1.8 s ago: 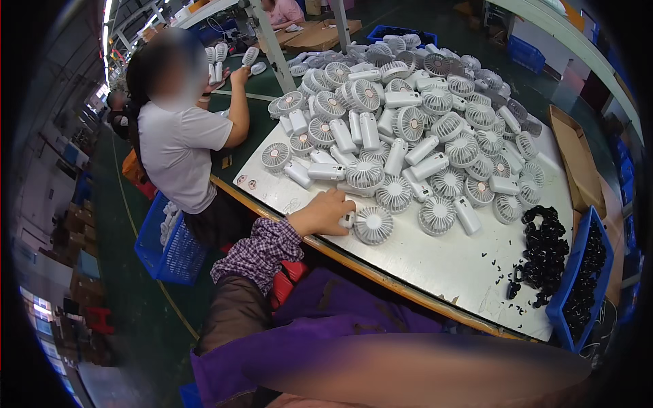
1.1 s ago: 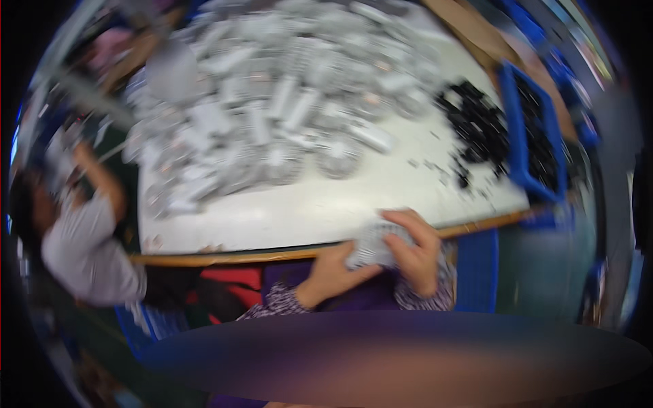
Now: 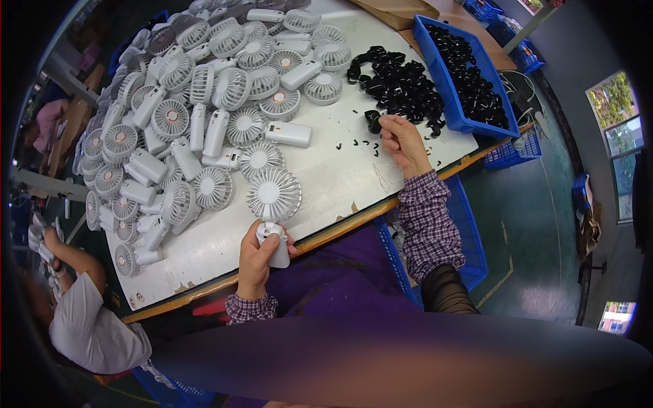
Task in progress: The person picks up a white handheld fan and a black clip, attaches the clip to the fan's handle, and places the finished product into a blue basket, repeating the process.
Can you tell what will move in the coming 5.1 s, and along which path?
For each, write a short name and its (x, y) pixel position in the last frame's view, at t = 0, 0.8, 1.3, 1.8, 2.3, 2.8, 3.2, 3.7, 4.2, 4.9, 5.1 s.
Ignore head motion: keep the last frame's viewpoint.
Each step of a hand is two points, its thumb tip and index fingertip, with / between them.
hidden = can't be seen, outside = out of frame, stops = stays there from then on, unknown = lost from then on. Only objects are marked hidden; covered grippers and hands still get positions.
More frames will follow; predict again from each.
white handheld fan: (273, 209) (275, 191) (323, 223) (316, 218) (441, 191) hidden hidden hidden hidden hidden hidden
white handheld fan: (171, 214) (171, 214) (171, 214) (171, 214) (171, 214) (172, 213) (209, 209) (317, 227) (305, 225) (276, 176) (279, 185)
black plastic clip: (375, 125) (278, 214) (319, 239) (317, 231) hidden hidden hidden hidden hidden hidden hidden
black plastic clip: hidden (343, 117) (343, 117) (343, 117) (343, 117) (343, 117) (343, 117) (343, 117) (343, 117) (298, 196) (284, 206)
left hand: (276, 234)/(280, 227) (286, 216)/(275, 210) (311, 218)/(338, 248) (318, 246)/(342, 256) (361, 259)/(367, 254) (172, 234)/(153, 222) (216, 235)/(191, 223) (321, 239)/(317, 241) (307, 240)/(304, 243) (283, 204)/(282, 193) (289, 211)/(281, 203)
right hand: (383, 119)/(383, 120) (292, 221)/(301, 225) (336, 213)/(305, 176) (330, 228)/(305, 207) (448, 222)/(431, 212) (417, 224)/(412, 227) (430, 216)/(426, 216) (317, 215)/(314, 193) (316, 190)/(307, 182) (316, 194)/(311, 197) (304, 203)/(303, 210)

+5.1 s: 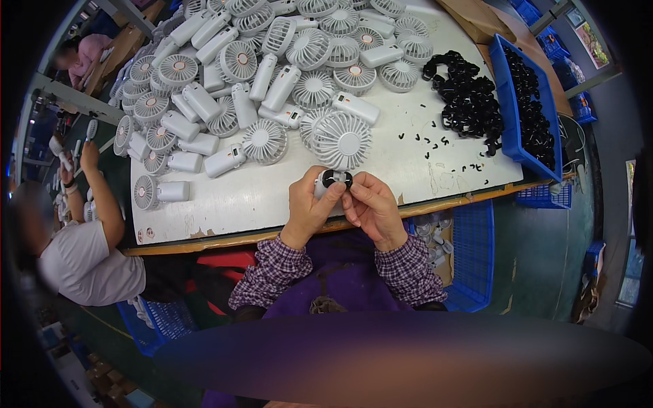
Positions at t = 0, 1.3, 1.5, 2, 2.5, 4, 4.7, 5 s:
white handheld fan: (337, 156) (368, 174) (383, 189) hidden hidden hidden hidden hidden
white handheld fan: (256, 126) (256, 126) (256, 126) (256, 126) (267, 175) (348, 174) (341, 169) (347, 152)
black plastic clip: (337, 178) (360, 186) (378, 199) hidden hidden hidden hidden hidden
black plastic clip: hidden hidden hidden hidden hidden hidden (419, 132) (371, 182)
left hand: (342, 185)/(333, 175) (351, 203)/(372, 221) (367, 202)/(386, 213) (237, 157)/(227, 146) (268, 200)/(249, 182) (338, 178)/(341, 188) (333, 196)/(336, 188) (350, 188)/(343, 176)
right hand: (358, 182)/(354, 188) (376, 180)/(357, 162) (395, 196)/(372, 180) (444, 253)/(438, 252) (452, 225)/(447, 222) (421, 107)/(419, 97) (418, 140)/(422, 137) (383, 188)/(385, 185)

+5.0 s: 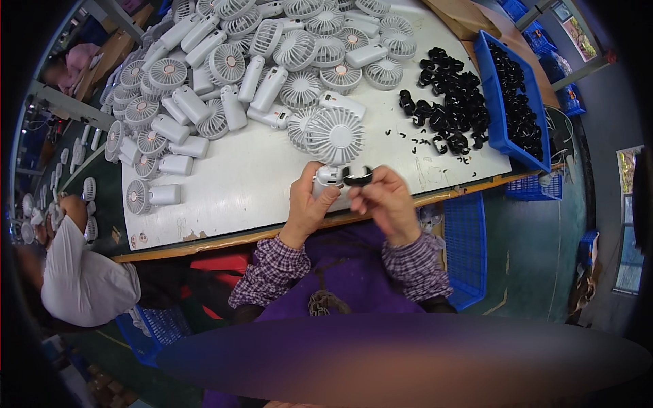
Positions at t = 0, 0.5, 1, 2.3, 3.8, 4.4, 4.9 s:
white handheld fan: (332, 151) (330, 168) (341, 167) hidden hidden hidden hidden
white handheld fan: (258, 57) (258, 57) (258, 57) (254, 61) (318, 165) (326, 169) (347, 172)
black plastic clip: (357, 178) (325, 190) (336, 177) hidden hidden hidden hidden
black plastic clip: hidden hidden hidden hidden (412, 125) (317, 190) (343, 182)
left hand: (336, 185)/(329, 174) (332, 186)/(327, 188) (329, 190)/(350, 202) (281, 91)/(268, 76) (315, 191)/(316, 186) (329, 190)/(320, 191) (327, 181)/(359, 203)
right hand: (369, 183)/(371, 180) (356, 193)/(355, 187) (354, 144)/(354, 127) (417, 232)/(415, 232) (419, 134)/(416, 131) (342, 207)/(341, 207) (352, 142)/(353, 128)

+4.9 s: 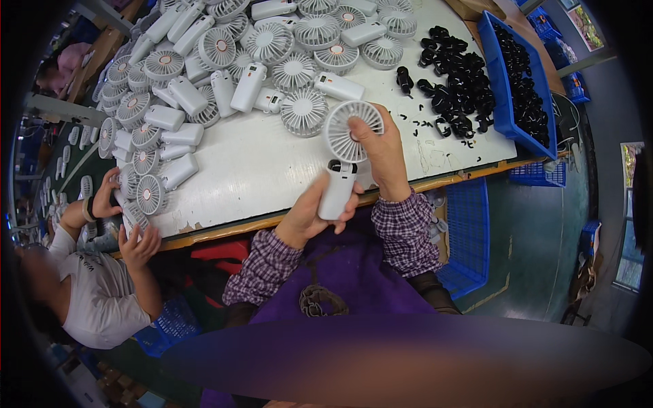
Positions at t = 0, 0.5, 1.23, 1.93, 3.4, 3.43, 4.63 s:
white handheld fan: (347, 156) (380, 183) hidden hidden hidden hidden hidden
white handheld fan: (260, 61) (260, 61) (260, 58) (361, 191) (313, 163) stops
black plastic clip: (343, 166) (377, 191) hidden hidden hidden hidden hidden
left hand: (326, 165)/(360, 189) (368, 209)/(386, 204) (265, 81)/(245, 69) (360, 215)/(348, 200) (311, 179)/(313, 180) stops
right hand: (352, 124)/(353, 109) (399, 190)/(367, 160) (417, 222)/(417, 223) (372, 176)/(367, 151) (413, 79)/(413, 73) (413, 80)/(414, 74) (413, 90)/(415, 92)

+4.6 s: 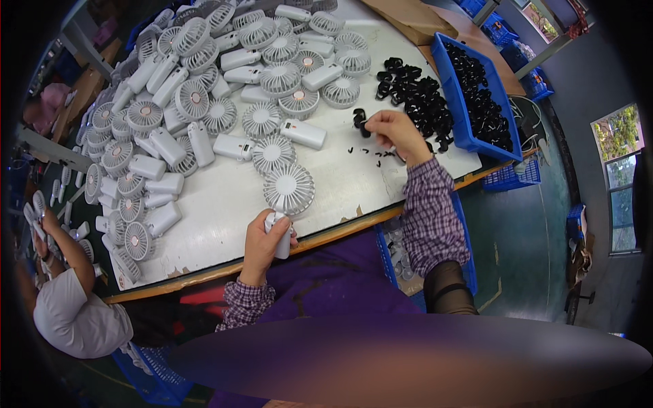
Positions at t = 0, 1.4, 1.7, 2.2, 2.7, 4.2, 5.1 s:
white handheld fan: (285, 204) (301, 152) (301, 150) (301, 145) (331, 123) (291, 184) (317, 201)
black plastic clip: (364, 130) (333, 176) (336, 177) (333, 173) (381, 140) (294, 207) (311, 216)
black plastic clip: (359, 122) (322, 169) (324, 169) (325, 169) (351, 150) (321, 159) (321, 159)
black plastic clip: (359, 114) (331, 155) (327, 160) (321, 162) (348, 144) (337, 143) (337, 143)
left hand: (285, 218)/(287, 220) (317, 176)/(308, 160) (317, 175)/(307, 161) (321, 168)/(310, 158) (346, 149)/(331, 141) (304, 221)/(291, 204) (303, 194)/(331, 227)
right hand: (370, 124)/(372, 125) (348, 170)/(345, 170) (348, 169)/(341, 172) (338, 189)/(329, 160) (370, 152)/(380, 132) (310, 214)/(308, 210) (325, 177)/(317, 148)

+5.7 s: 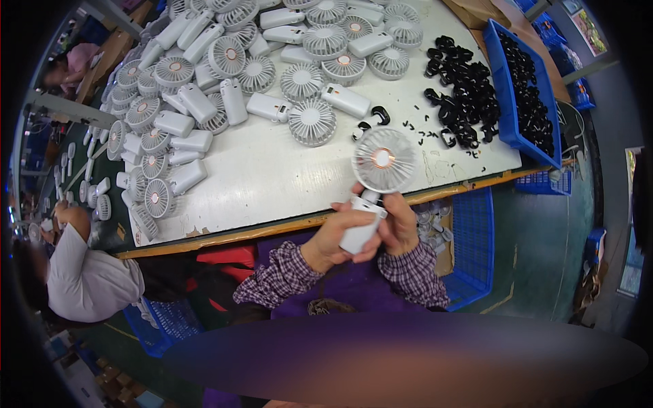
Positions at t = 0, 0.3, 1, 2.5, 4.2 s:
white handheld fan: (374, 186) (465, 234) hidden hidden hidden
white handheld fan: (294, 115) (294, 115) (323, 159) (326, 154) hidden
black plastic clip: (361, 130) (361, 130) (361, 130) (323, 177) hidden
left hand: (368, 214)/(383, 228) (313, 159)/(317, 147) (310, 176)/(295, 151) (331, 179)/(323, 175) (244, 187)/(251, 165)
right hand: (390, 201)/(366, 175) (469, 242)/(457, 226) (438, 215)/(431, 208) (334, 197)/(335, 202) (419, 236)/(408, 237)

